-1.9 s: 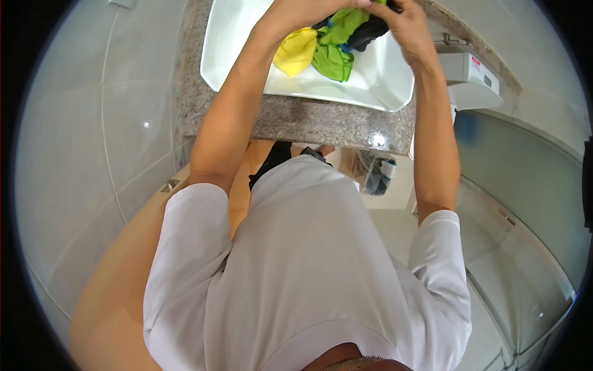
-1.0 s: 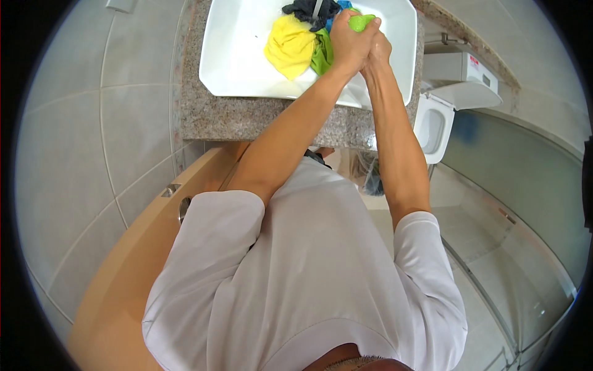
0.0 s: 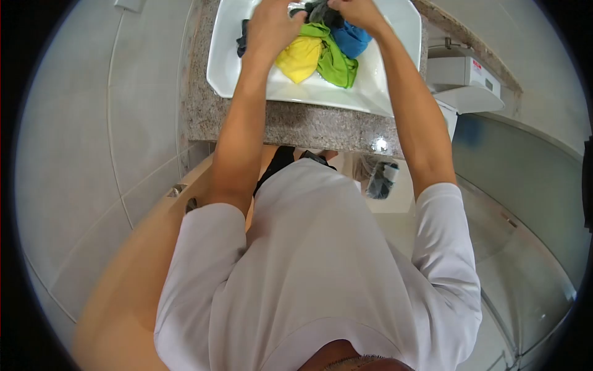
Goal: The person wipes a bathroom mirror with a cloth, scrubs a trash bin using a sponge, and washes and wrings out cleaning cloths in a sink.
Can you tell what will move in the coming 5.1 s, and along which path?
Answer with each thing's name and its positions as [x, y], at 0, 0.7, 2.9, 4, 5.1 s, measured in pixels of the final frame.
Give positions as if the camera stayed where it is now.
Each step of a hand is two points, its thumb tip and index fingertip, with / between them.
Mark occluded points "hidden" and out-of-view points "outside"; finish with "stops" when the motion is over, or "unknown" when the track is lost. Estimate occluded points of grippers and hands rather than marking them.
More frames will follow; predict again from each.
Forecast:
lime green cloth: [310, 31] [269, 32] stops
lime green cloth: [335, 61] [343, 64] [356, 82] stops
yellow cloth: [299, 58] [312, 69] stops
blue cloth: [352, 39] [354, 21] hidden hidden [369, 52]
black cloth: [323, 14] [366, 43] hidden hidden [369, 70]
translucent plastic bottle: hidden hidden hidden [387, 170] [363, 237]
left hand: [304, 11]/[296, 1] [334, 29]/[338, 20] unknown
right hand: outside [369, 24]/[367, 17] unknown

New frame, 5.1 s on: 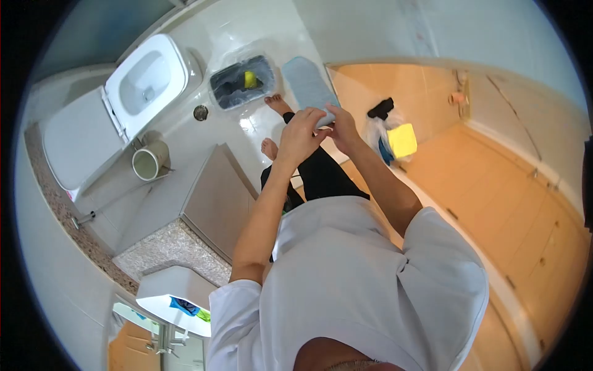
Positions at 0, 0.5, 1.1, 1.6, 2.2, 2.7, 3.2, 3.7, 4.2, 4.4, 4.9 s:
lime green cloth: [204, 315] [204, 315] [204, 315] [204, 315] [204, 315] [204, 315] [204, 315] [204, 315] [204, 315] [204, 315] [219, 320]
yellow cloth: [217, 312] [217, 312] [217, 312] [217, 312] [217, 312] [217, 312] [217, 312] [217, 312] [217, 312] [217, 312] [228, 317]
blue cloth: [183, 305] [183, 305] [183, 305] [183, 305] [183, 305] [183, 305] [183, 305] [183, 305] [183, 305] [183, 305] [202, 314]
black cloth: [189, 307] [189, 307] [189, 307] [189, 307] [189, 307] [189, 307] [189, 307] [189, 307] [189, 307] [189, 307] [203, 311]
translucent plastic bottle: [324, 117] [377, 116] [344, 85] stops
yellow and green sponge: [250, 80] [250, 80] [250, 80] [251, 80] [252, 80] [245, 92] [237, 109] [224, 137] [212, 323] [231, 324] [231, 324]
left hand: [323, 125]/[319, 112] [273, 143]/[270, 140] [249, 77]/[247, 78] [253, 79]/[249, 80] [242, 76]/[245, 76] [244, 79]/[248, 79] [228, 82]/[235, 84] [204, 147]/[203, 141] [209, 328]/[207, 336] [200, 311]/[188, 319] [211, 317]/[201, 319]
right hand: [328, 102]/[322, 106] [385, 101]/[384, 103] [332, 108]/[332, 108] [319, 100]/[319, 102] [251, 78]/[251, 74] [257, 81]/[257, 81] [290, 92]/[292, 94] [280, 81]/[281, 81] [310, 101]/[312, 103] [286, 125]/[289, 125] [254, 157]/[259, 153]

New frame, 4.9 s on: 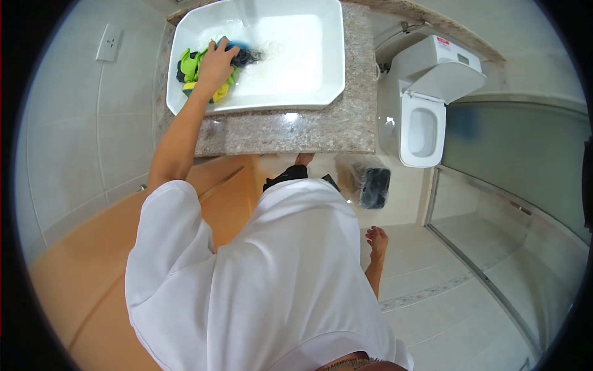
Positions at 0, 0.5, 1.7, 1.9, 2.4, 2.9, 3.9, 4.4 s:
lime green cloth: [226, 80] hidden hidden hidden [227, 66] stops
blue cloth: [235, 47] [254, 39] hidden hidden [234, 39] stops
black cloth: [245, 58] [262, 56] hidden hidden [242, 47] stops
clear plastic bin liner: [366, 184] [366, 184] [384, 188] [396, 195] [416, 209] [463, 219] [461, 97] [370, 49]
left hand: [229, 63]/[238, 48] [270, 63]/[280, 49] [374, 182]/[375, 173] [391, 202]/[400, 190] [413, 213]/[419, 210] [451, 256]/[469, 229] unknown
right hand: [375, 225]/[371, 224] [370, 230]/[366, 230] [396, 206]/[393, 208] [400, 207]/[398, 209] [415, 229]/[422, 225] [448, 219]/[462, 210] [455, 139]/[434, 86] [392, 66]/[387, 55]

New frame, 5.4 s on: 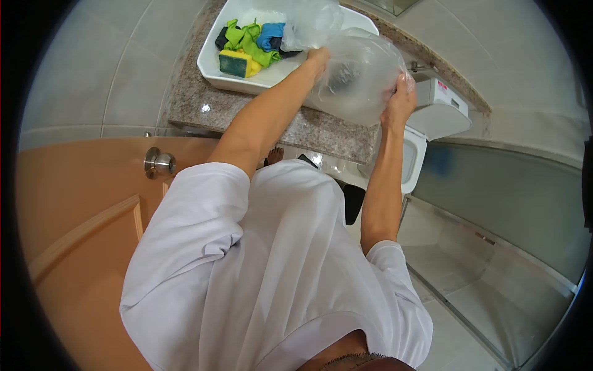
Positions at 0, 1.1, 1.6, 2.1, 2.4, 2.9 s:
blue cloth: [270, 34] [270, 34] [270, 34] [270, 34] [283, 35] [284, 38]
clear plastic bin liner: [354, 70] [354, 63] [349, 57] [344, 51] [350, 42] [368, 36]
left hand: [328, 45]/[323, 51] outside unknown
right hand: [402, 74]/[397, 67] [418, 53]/[412, 45] unknown

